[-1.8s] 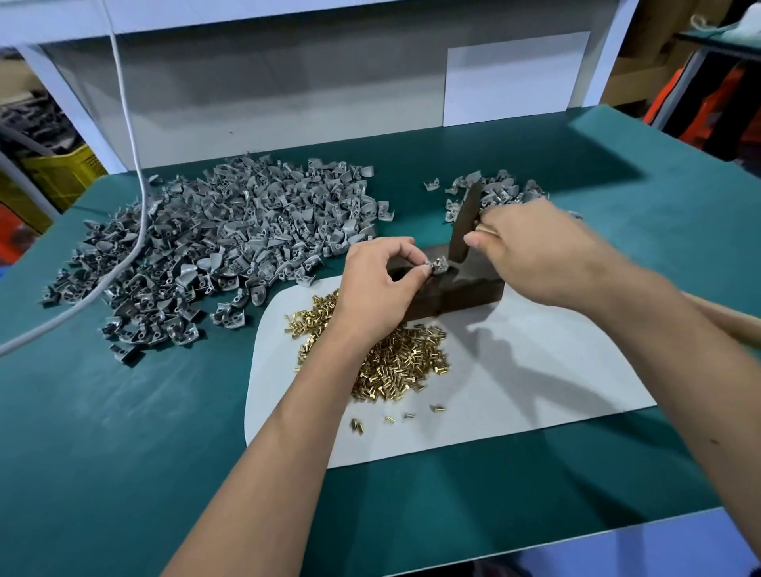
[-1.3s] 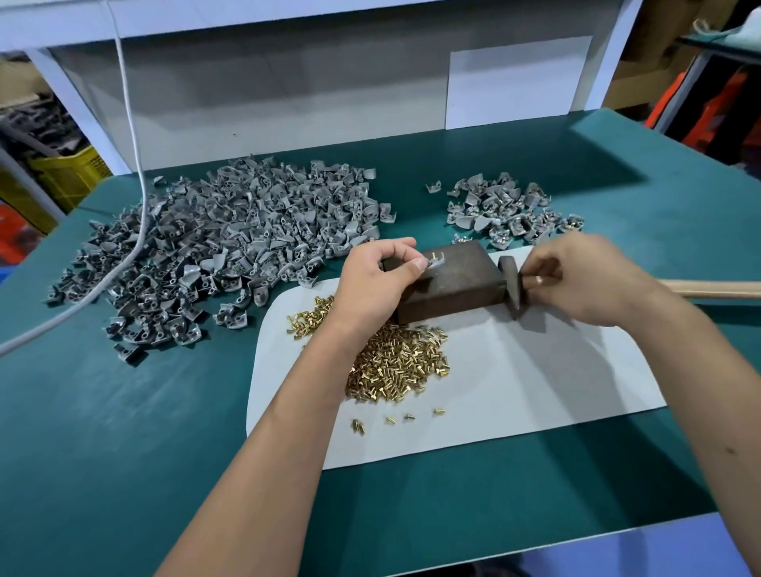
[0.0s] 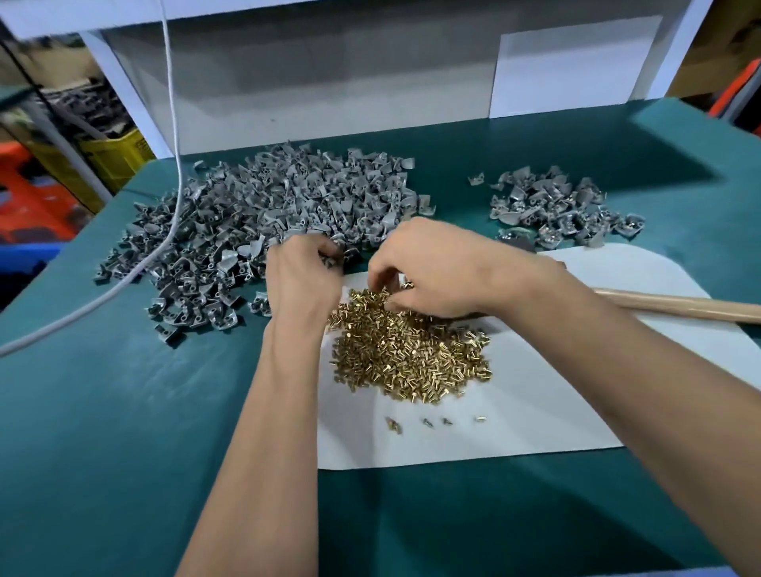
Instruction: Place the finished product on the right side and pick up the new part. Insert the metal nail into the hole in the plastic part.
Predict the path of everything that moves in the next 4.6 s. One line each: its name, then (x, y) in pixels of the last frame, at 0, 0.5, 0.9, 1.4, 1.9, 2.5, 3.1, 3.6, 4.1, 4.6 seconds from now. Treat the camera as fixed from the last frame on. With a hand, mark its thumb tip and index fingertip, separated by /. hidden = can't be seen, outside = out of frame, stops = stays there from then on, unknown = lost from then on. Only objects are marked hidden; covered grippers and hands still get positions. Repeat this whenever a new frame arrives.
small grey plastic part: hidden (332, 237) (343, 235) (402, 231) (459, 239) (467, 245) (465, 246) (467, 254) (468, 253) (466, 247)
left hand: (328, 268)/(341, 253) (336, 236)/(333, 229) (354, 236)/(346, 230) (396, 240)/(401, 220) (453, 254)/(452, 226) (460, 259)/(461, 233) (462, 262)/(461, 235) (466, 272)/(463, 244) (468, 269)/(465, 245) (457, 255)/(460, 241)
right hand: (379, 308)/(368, 292) (384, 323)/(380, 332) (371, 327)/(367, 331) (458, 253)/(454, 252) (484, 242)/(470, 233) (481, 246)/(498, 225) (480, 245)/(500, 225) (479, 254)/(498, 224) (484, 256)/(502, 233) (482, 245)/(476, 239)

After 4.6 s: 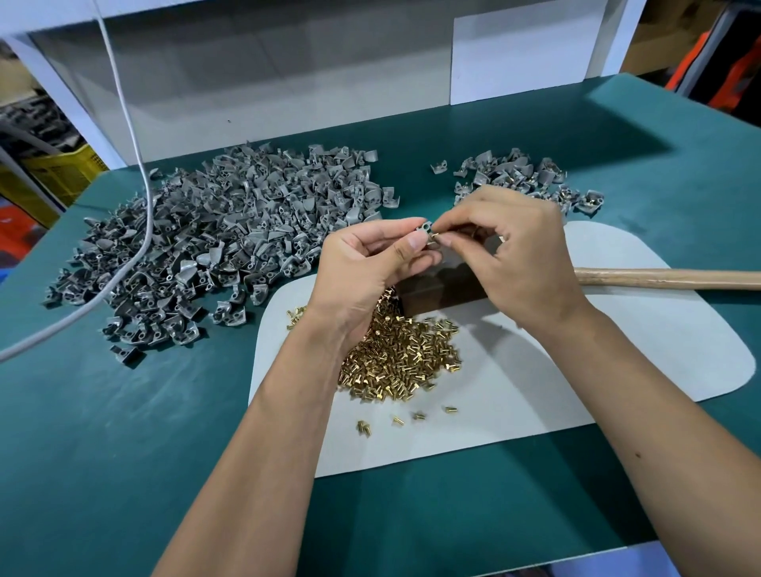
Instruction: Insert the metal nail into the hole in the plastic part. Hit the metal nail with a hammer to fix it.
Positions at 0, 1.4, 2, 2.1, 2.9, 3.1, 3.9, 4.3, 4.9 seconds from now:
wooden-handled hammer: (618, 278) (618, 278) (524, 278) (525, 278) (463, 189) (452, 161) (457, 214) (444, 191) (446, 206)
small grey plastic part: (428, 233) (440, 240) (428, 239) (435, 255) stops
small brass nail: (433, 237) hidden hidden hidden (433, 252) stops
left hand: (419, 242)/(423, 228) (440, 256)/(439, 239) (423, 243)/(429, 238) (424, 249)/(430, 244) (421, 260)/(421, 256) stops
right hand: (443, 230)/(437, 225) (451, 232)/(441, 236) (529, 272)/(528, 261) (537, 279)/(538, 260) (470, 203)/(500, 235) (454, 184)/(474, 214) (463, 221)/(499, 243) (461, 193)/(498, 216) (461, 208)/(498, 230)

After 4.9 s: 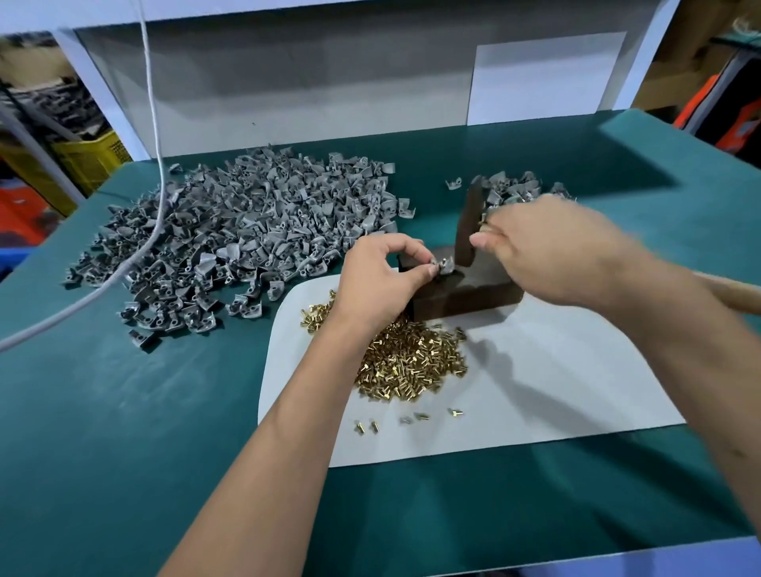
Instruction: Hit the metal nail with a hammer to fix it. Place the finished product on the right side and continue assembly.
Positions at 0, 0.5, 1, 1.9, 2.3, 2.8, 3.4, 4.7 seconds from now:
wooden-handled hammer: (470, 222) (518, 206) (530, 293) (622, 300) stops
left hand: (432, 273)/(430, 269) (433, 268)/(437, 268) (433, 261)/(434, 266) (340, 247)/(349, 243) (328, 264)/(340, 247) (303, 273)/(316, 256) (321, 242)/(320, 237) (413, 235)/(413, 231)
right hand: (477, 226)/(512, 249) (519, 221)/(552, 247) (552, 306)/(547, 295) (473, 206)/(526, 230) (381, 268)/(396, 270) (356, 417)/(347, 408) (348, 367)/(348, 363) (480, 221)/(476, 227)

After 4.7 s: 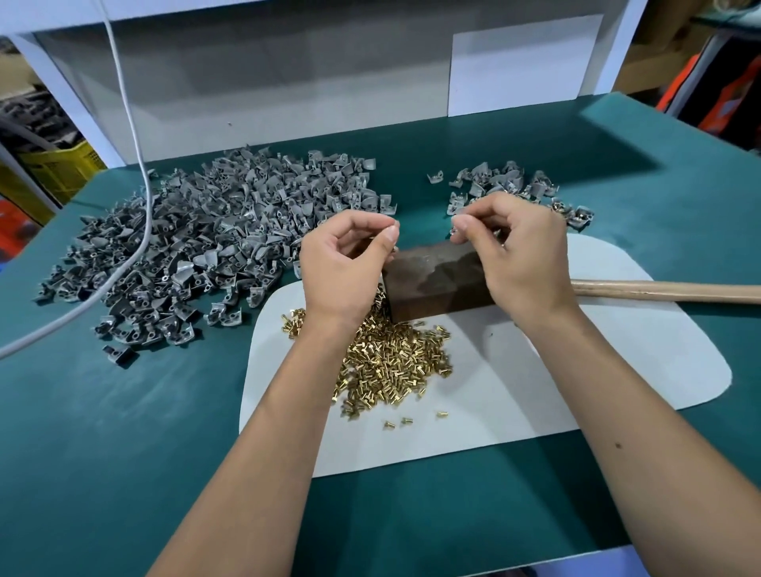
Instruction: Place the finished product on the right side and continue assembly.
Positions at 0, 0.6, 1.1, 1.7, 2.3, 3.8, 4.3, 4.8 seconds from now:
small grey plastic part: (394, 244) (401, 239) (403, 233) (420, 241) (430, 252) (419, 242) (413, 234) (410, 242)
small brass nail: hidden hidden (434, 237) (426, 240) hidden hidden (420, 237) (417, 246)
left hand: (393, 230)/(392, 226) (397, 244)/(401, 229) (400, 242)/(402, 223) (418, 254)/(414, 238) (423, 256)/(422, 239) (410, 238)/(415, 236) (416, 254)/(409, 223) (416, 266)/(405, 239)
right hand: (460, 213)/(457, 220) (443, 234)/(448, 225) (440, 235)/(438, 226) (433, 239)/(448, 217) (441, 251)/(458, 233) (432, 232)/(430, 231) (430, 234)/(424, 231) (429, 239)/(427, 244)

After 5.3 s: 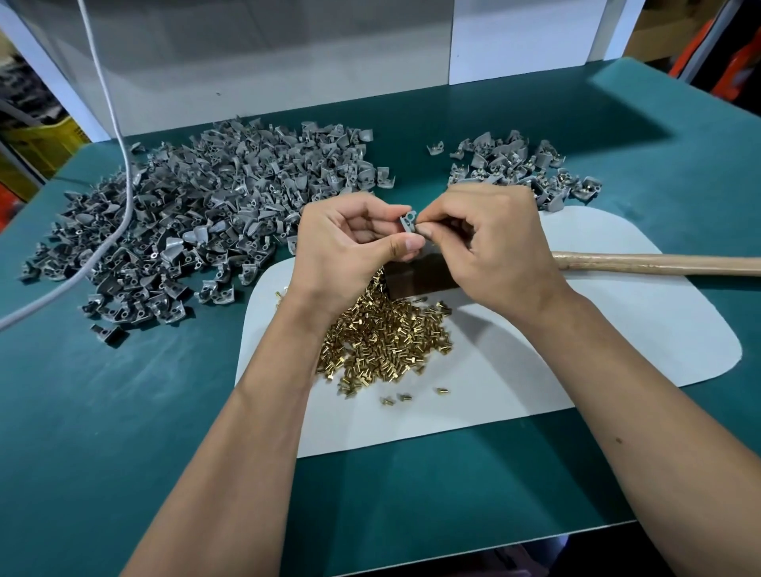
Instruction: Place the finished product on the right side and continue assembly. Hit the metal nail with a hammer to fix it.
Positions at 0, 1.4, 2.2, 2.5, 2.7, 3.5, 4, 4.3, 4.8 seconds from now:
wooden-handled hammer: (601, 263) (522, 259) (458, 159) (477, 126) (460, 168) (466, 117) (457, 177) (446, 181) (470, 154)
small grey plastic part: (409, 222) (423, 237) (424, 237) (424, 236) (428, 236) (424, 236) (424, 237) (419, 242) (422, 236)
left hand: (418, 249)/(405, 222) (417, 242)/(408, 229) (412, 245)/(409, 241) stops
right hand: (425, 221)/(423, 226) (535, 266)/(543, 266) (454, 178)/(460, 195) (458, 157)/(469, 179) (457, 176)/(473, 196) (449, 164)/(454, 179) (451, 186)/(470, 206) (442, 196)/(461, 218) (465, 176)/(487, 197)

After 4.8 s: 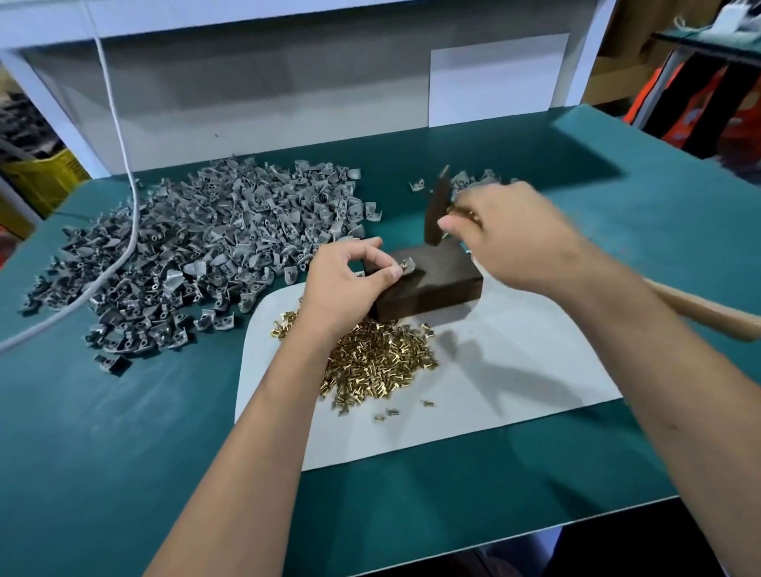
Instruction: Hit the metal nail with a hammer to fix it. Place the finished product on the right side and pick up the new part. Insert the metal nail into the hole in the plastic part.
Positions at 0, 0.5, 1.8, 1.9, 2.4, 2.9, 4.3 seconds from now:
wooden-handled hammer: (438, 208) (497, 284) (539, 287) stops
small grey plastic part: hidden hidden hidden hidden hidden (320, 241) (384, 257)
left hand: (397, 274)/(398, 271) (400, 270)/(402, 272) (287, 273)/(303, 260) (279, 274)/(292, 262) (257, 280)/(282, 269) (324, 248)/(324, 233) (377, 262)/(383, 248)
right hand: (440, 216)/(460, 233) (511, 287)/(510, 286) (319, 345)/(305, 327) (312, 369)/(303, 349) (321, 333)/(322, 341) (402, 250)/(389, 252) (398, 251)/(407, 233)

